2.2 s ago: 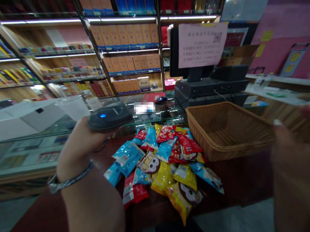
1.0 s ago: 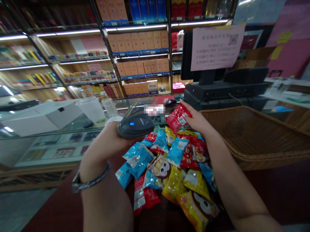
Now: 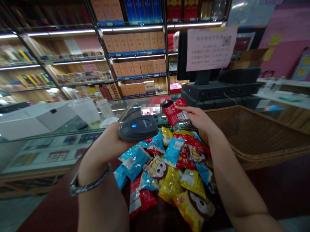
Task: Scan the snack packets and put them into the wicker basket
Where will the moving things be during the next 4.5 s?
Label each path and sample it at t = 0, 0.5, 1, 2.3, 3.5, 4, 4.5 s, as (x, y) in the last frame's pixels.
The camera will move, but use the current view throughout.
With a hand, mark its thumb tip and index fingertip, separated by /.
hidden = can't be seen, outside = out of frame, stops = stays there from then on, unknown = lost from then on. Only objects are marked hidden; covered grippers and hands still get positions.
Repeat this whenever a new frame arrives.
black barcode scanner: (138, 128) (138, 129) (140, 128) (122, 129) (139, 133) (128, 130) (128, 131)
red snack packet: (177, 113) (182, 109) (182, 108) hidden (236, 144) stops
blue snack packet: (173, 151) (173, 151) (173, 151) (173, 151) (177, 119) (212, 124) hidden
left hand: (145, 141)/(149, 129) (144, 142)/(148, 131) (144, 143)/(148, 133) (135, 142)/(136, 125) (142, 147)/(146, 139) (132, 143)/(134, 138) (133, 143)/(136, 134)
right hand: (186, 114)/(176, 108) (188, 116)/(180, 104) (185, 120)/(182, 102) (198, 119)/(207, 115) (183, 115)/(186, 115) (215, 114)/(210, 110) (170, 136)/(159, 131)

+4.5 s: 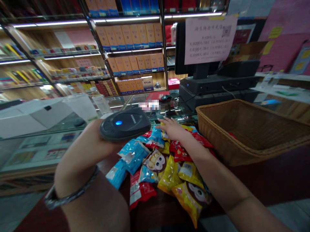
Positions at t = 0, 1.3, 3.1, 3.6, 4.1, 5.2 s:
yellow snack packet: (165, 133) (170, 122) (227, 130) (227, 130) (227, 130) hidden
red snack packet: (202, 140) (202, 140) hidden (197, 144) (177, 116) hidden
left hand: (130, 137)/(134, 128) (129, 139)/(132, 133) (127, 142)/(131, 138) (126, 142)/(129, 140) (127, 143)/(130, 140) (125, 143)/(132, 137)
right hand: (169, 131)/(157, 126) (174, 111)/(177, 119) unknown

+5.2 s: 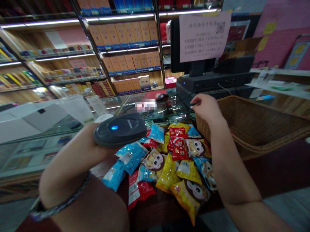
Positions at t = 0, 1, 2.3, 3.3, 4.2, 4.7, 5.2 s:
black barcode scanner: (120, 130) (125, 131) (125, 132) hidden (126, 133) stops
red snack packet: (180, 149) (179, 121) hidden (238, 134) (238, 134) hidden hidden
red snack packet: (177, 133) (177, 133) (177, 133) (180, 122) (197, 103) (230, 116) (243, 136)
left hand: (122, 144)/(129, 137) (129, 144)/(135, 136) (129, 145)/(134, 137) unknown
right hand: (193, 108)/(191, 104) (183, 112)/(183, 114) (213, 94)/(220, 91) (180, 110)/(183, 112) (206, 98)/(201, 97) (218, 95)/(232, 83) (190, 141)/(182, 141)

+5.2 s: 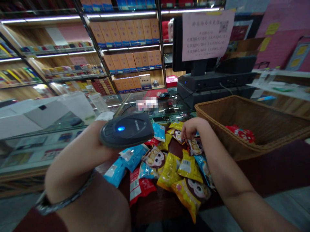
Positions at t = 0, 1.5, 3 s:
black barcode scanner: (127, 131) (131, 133) (113, 128)
yellow monkey snack packet: (195, 146) (189, 118) (259, 103)
left hand: (124, 144)/(134, 135) (135, 146)/(142, 138) (118, 140)/(119, 131)
right hand: (190, 140)/(182, 140) (191, 103)/(193, 105) (215, 88)/(232, 81)

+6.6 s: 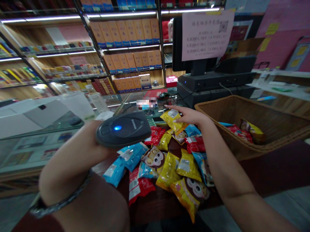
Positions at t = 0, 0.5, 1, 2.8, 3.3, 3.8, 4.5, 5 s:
black barcode scanner: hidden (125, 129) (122, 127) hidden (124, 128) (122, 127) (119, 126) (119, 126)
yellow snack packet: (173, 121) (174, 119) (177, 116) (243, 127) stops
blue snack packet: (192, 130) (192, 130) (192, 130) (184, 131) (174, 115) (175, 114) (218, 121) (231, 126)
yellow monkey snack packet: (180, 137) (180, 137) (180, 137) (180, 137) (180, 137) (180, 137) (180, 137) (173, 136)
right hand: (176, 122)/(166, 108) (176, 122)/(165, 108) (181, 117)/(170, 103) (180, 130)/(179, 122) (178, 121)/(169, 108) (180, 120)/(168, 104) (204, 106)/(204, 101) (171, 144)/(169, 127)

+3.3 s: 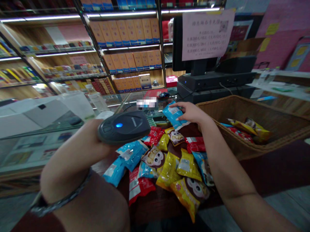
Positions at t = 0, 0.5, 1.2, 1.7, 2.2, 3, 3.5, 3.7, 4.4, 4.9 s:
black barcode scanner: (124, 128) (123, 127) (120, 125) (119, 126) (118, 126) (121, 126) (119, 125) (117, 125) (116, 126) (125, 128)
blue snack packet: (175, 115) (175, 113) (219, 121) (232, 126) stops
yellow monkey snack packet: (175, 137) (175, 137) (175, 137) (173, 135) (175, 118) (175, 107) (219, 118) stops
yellow monkey snack packet: (155, 158) (155, 158) (155, 158) (155, 158) (155, 158) (155, 158) (155, 158) (155, 158) (159, 149) (168, 118)
right hand: (179, 120)/(170, 108) (180, 120)/(168, 104) (204, 105)/(204, 101) (171, 144)/(169, 126) (180, 117)/(170, 110) (182, 117)/(172, 98) (215, 101)/(218, 91) (175, 123)/(169, 114) (156, 146)/(154, 137) (177, 125)/(166, 109)

